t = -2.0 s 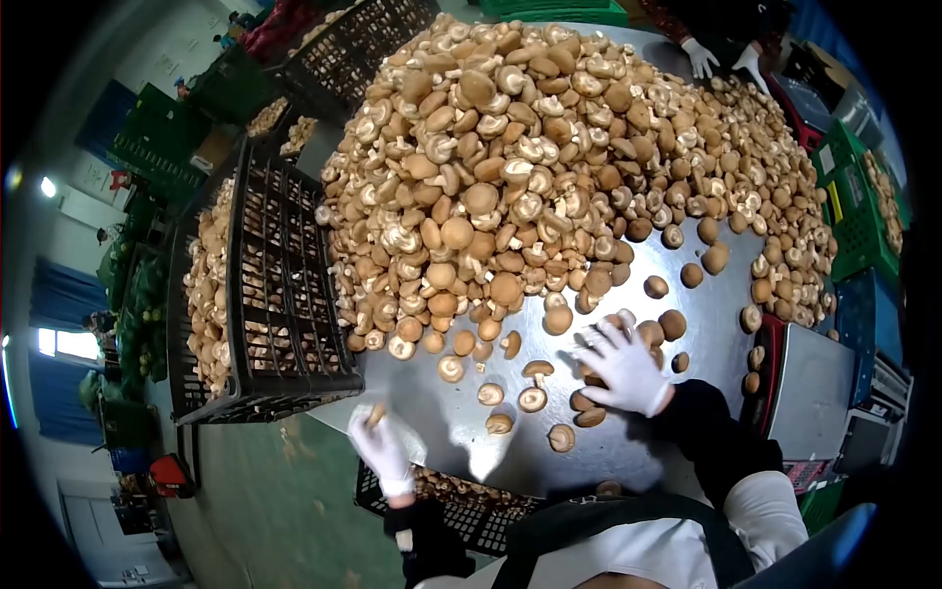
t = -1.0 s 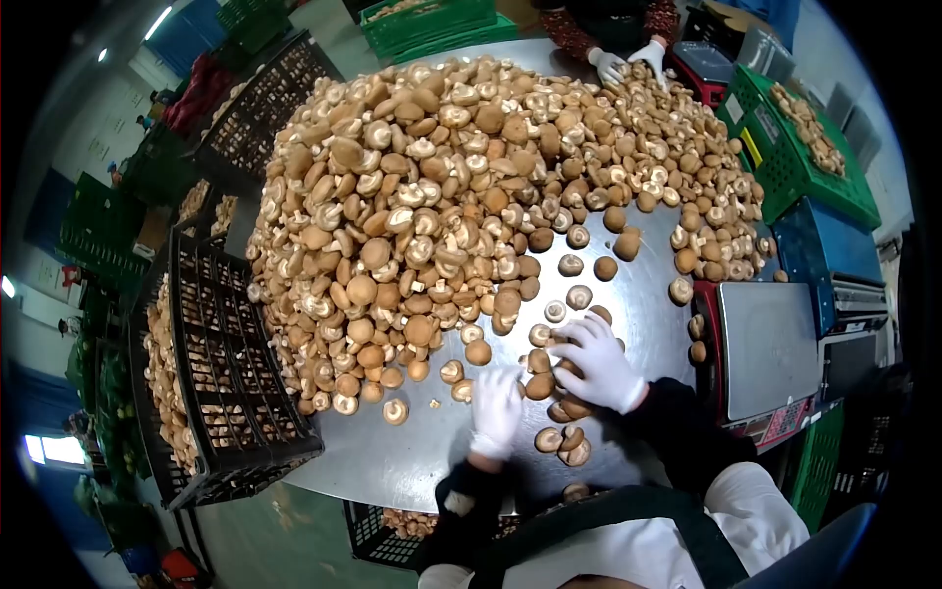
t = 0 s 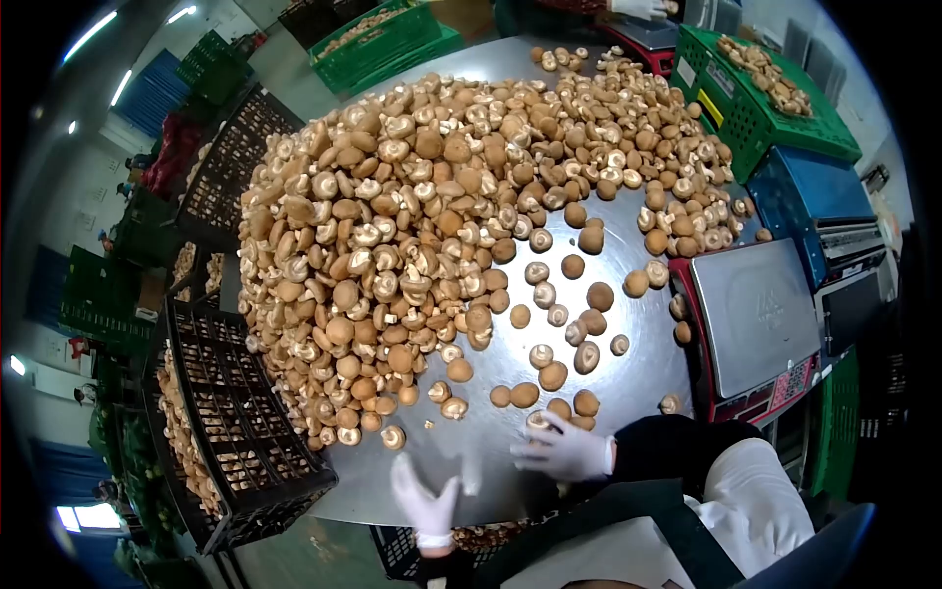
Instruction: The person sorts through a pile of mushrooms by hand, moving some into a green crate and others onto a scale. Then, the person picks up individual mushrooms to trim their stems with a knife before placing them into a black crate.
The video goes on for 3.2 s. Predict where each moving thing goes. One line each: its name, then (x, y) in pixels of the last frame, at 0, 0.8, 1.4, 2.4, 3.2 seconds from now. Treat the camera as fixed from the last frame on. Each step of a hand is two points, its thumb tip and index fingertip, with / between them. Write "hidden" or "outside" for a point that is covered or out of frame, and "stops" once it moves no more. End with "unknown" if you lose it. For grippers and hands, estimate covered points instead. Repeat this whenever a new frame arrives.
brown shiitake mushroom: hidden hidden hidden (452, 476) (528, 482)
left hand: (454, 484)/(402, 458) (465, 323)/(462, 311) (456, 328)/(455, 320) (441, 472)/(450, 467) (452, 515)/(431, 491)
right hand: (549, 474)/(525, 465) (564, 306)/(559, 299) (533, 364)/(518, 343) (613, 399)/(609, 386) (535, 486)/(516, 468)

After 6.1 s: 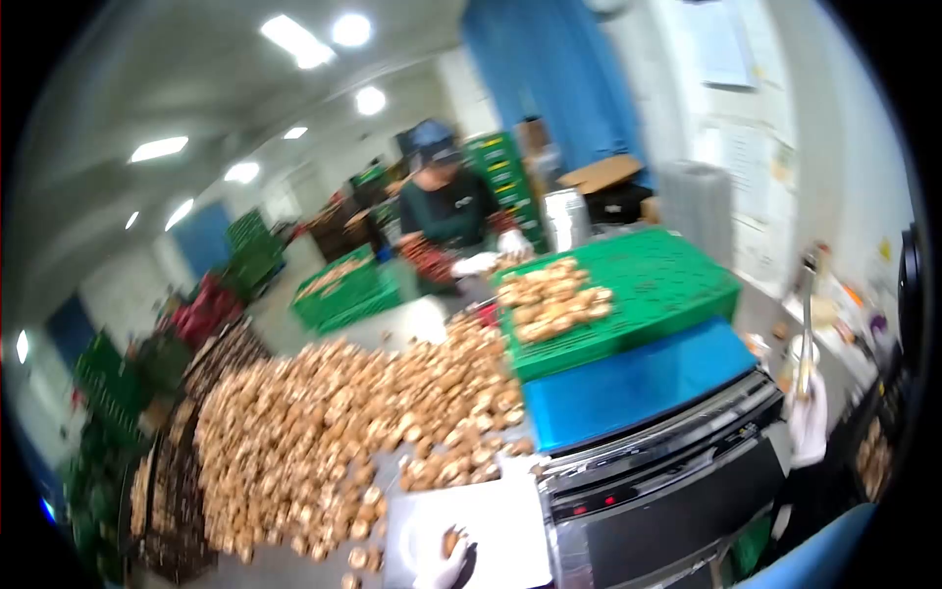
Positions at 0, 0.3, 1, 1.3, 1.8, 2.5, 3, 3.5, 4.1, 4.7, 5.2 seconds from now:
curved knife with wooden handle: (807, 317) (472, 560) outside outside outside outside stops
brown shiitake mushroom: (450, 542) (396, 569) outside outside outside (258, 584) (300, 550) hidden hidden hidden hidden
left hand: (461, 540)/(456, 526) (391, 570)/(400, 556) outside outside outside (244, 576)/(260, 571) (313, 563)/(283, 532) (359, 522)/(335, 488) (430, 440)/(409, 407) (388, 588)/(385, 556) (405, 489)/(392, 473)
right hand: (812, 373)/(804, 362) outside/(487, 571) outside outside outside outside (340, 583)/(319, 559) (379, 536)/(373, 531) (437, 426)/(438, 422) (477, 478)/(472, 445) (419, 432)/(426, 422)

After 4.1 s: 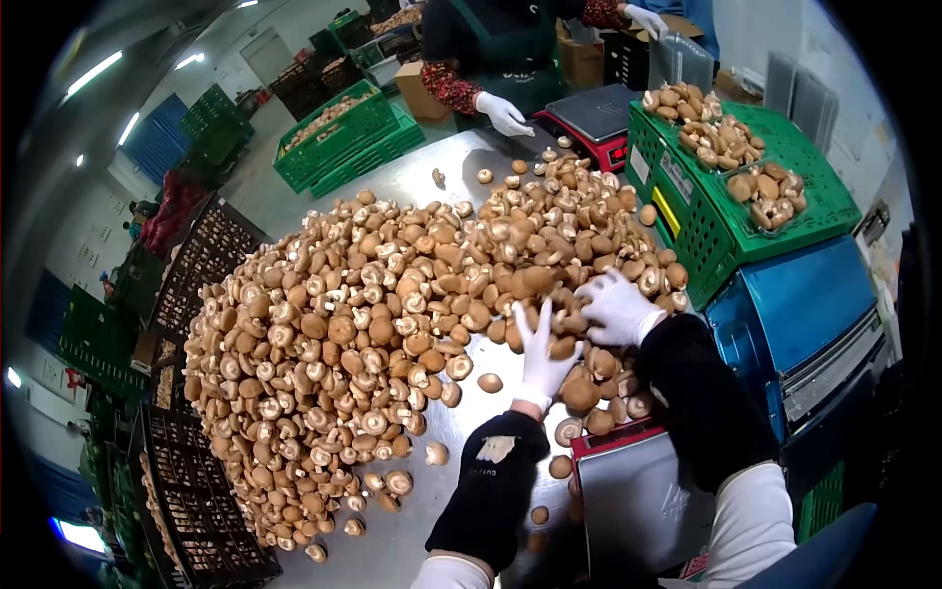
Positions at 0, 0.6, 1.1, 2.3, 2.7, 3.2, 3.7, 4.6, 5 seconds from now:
left hand: (579, 348)/(548, 299) (539, 560)/(535, 526) (551, 427)/(524, 405) (487, 565)/(463, 534) (568, 445)/(550, 390) (577, 345)/(554, 294) (535, 438)/(517, 392) (357, 486)/(330, 462) (407, 534)/(390, 508)
right hand: (594, 328)/(591, 319) (666, 403)/(655, 356) (574, 340)/(578, 322) (666, 404)/(673, 345) (636, 411)/(662, 327) (612, 359)/(650, 289) (636, 330)/(642, 265) (361, 445)/(358, 424) (397, 517)/(375, 495)

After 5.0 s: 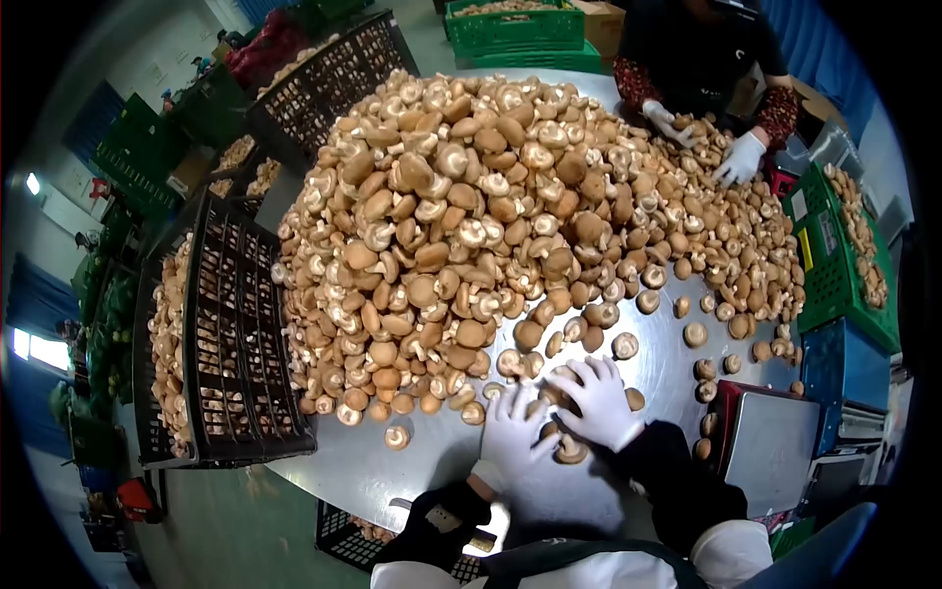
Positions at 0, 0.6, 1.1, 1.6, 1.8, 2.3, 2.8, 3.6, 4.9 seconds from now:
curved knife with wooden handle: (468, 535) (468, 535) (468, 535) (468, 535) (468, 535) (434, 503) outside (423, 522) (428, 509)
brown shiitake mushroom: hidden (538, 508) (538, 508) (528, 517) (500, 541) (412, 574) (412, 584) (437, 504) hidden
left hand: (555, 434)/(546, 399) (528, 465)/(529, 437) (496, 549)/(501, 531) (521, 546)/(509, 512) (508, 554)/(489, 522) (417, 580)/(402, 564) outside/(406, 577) (433, 556)/(428, 545) (531, 482)/(516, 457)
right hand: (561, 411)/(552, 378) (597, 459)/(592, 426) (598, 426)/(604, 406) (539, 532)/(533, 499) (512, 559)/(503, 523) (457, 527)/(449, 507) (444, 587)/(436, 577) (474, 553)/(456, 537) (550, 421)/(549, 400)

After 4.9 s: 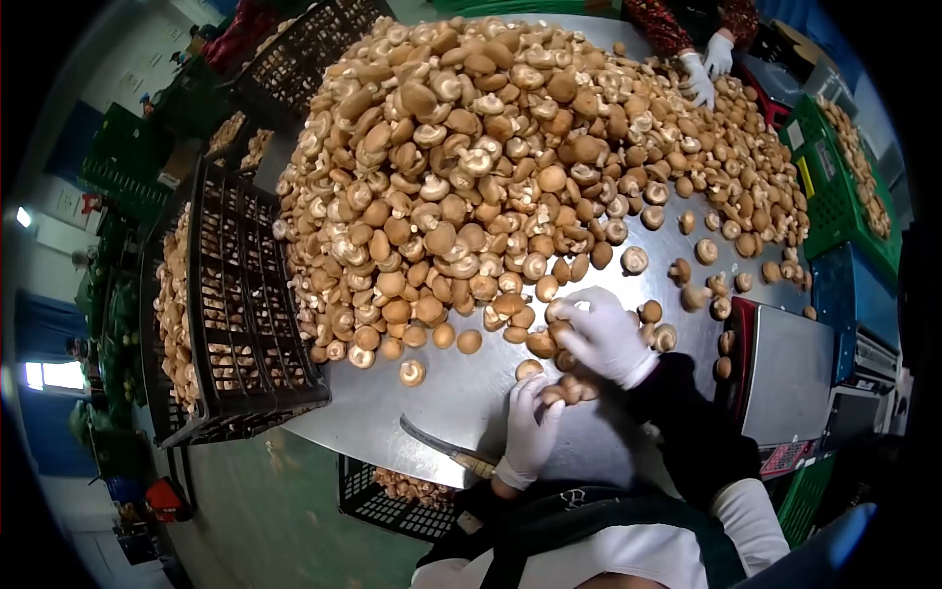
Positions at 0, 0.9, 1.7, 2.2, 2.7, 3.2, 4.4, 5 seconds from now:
brown shiitake mushroom: hidden hidden (519, 349) (530, 411) (537, 434) (528, 432) (402, 504) hidden
brown shiitake mushroom: hidden hidden hidden (550, 364) (565, 389) (561, 408) (418, 506) hidden
left hand: (553, 406)/(536, 380) (596, 344)/(598, 319) (502, 349)/(505, 329) (506, 408)/(527, 390) (533, 414)/(547, 393) (541, 427)/(543, 396) (410, 505)/(403, 489) (486, 303)/(479, 275)
right hand: (567, 333)/(564, 311) (622, 405)/(612, 394) (629, 267)/(632, 248) (548, 367)/(554, 356) (571, 380)/(552, 381) (564, 411)/(561, 393) (525, 408)/(522, 397) (544, 311)/(531, 263)

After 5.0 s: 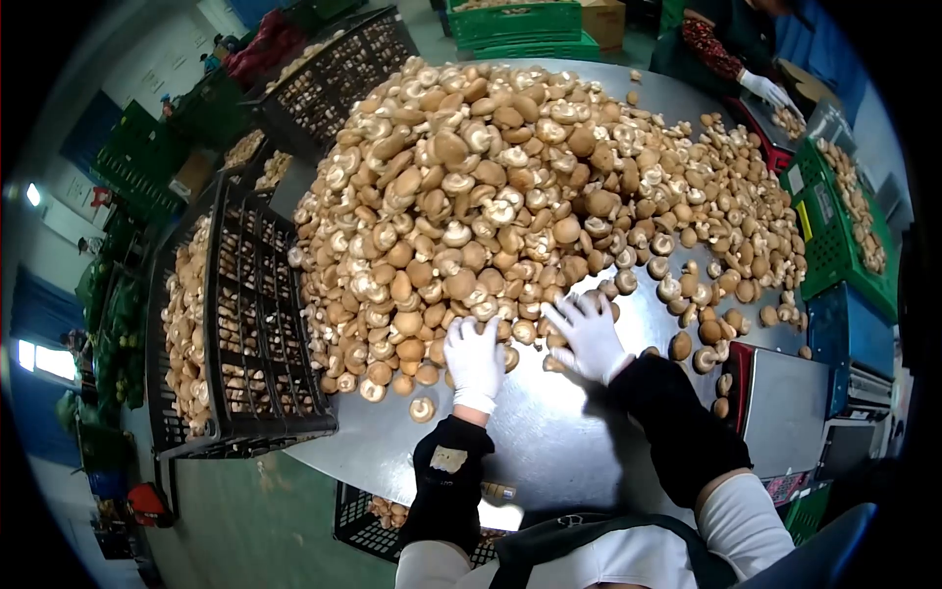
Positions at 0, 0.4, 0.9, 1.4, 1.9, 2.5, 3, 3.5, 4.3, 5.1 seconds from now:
brown shiitake mushroom: hidden (565, 416) (566, 463) (588, 446) (600, 397) hidden hidden hidden hidden hidden
left hand: (499, 346)/(494, 319) (521, 405)/(520, 389) (548, 467)/(546, 462) (379, 506)/(383, 523) (480, 529)/(488, 535) (529, 415)/(528, 391) (585, 429)/(595, 410) (464, 407)/(464, 386) (535, 383)/(532, 358) (388, 446)/(375, 434)
right hand: (554, 356)/(544, 310) (584, 444)/(573, 420) (564, 474)/(559, 453) (598, 453)/(597, 437) (609, 360)/(610, 334) (552, 418)/(532, 397) (645, 370)/(647, 349) (500, 422)/(495, 380) (593, 452)/(588, 440) (675, 339)/(677, 333)

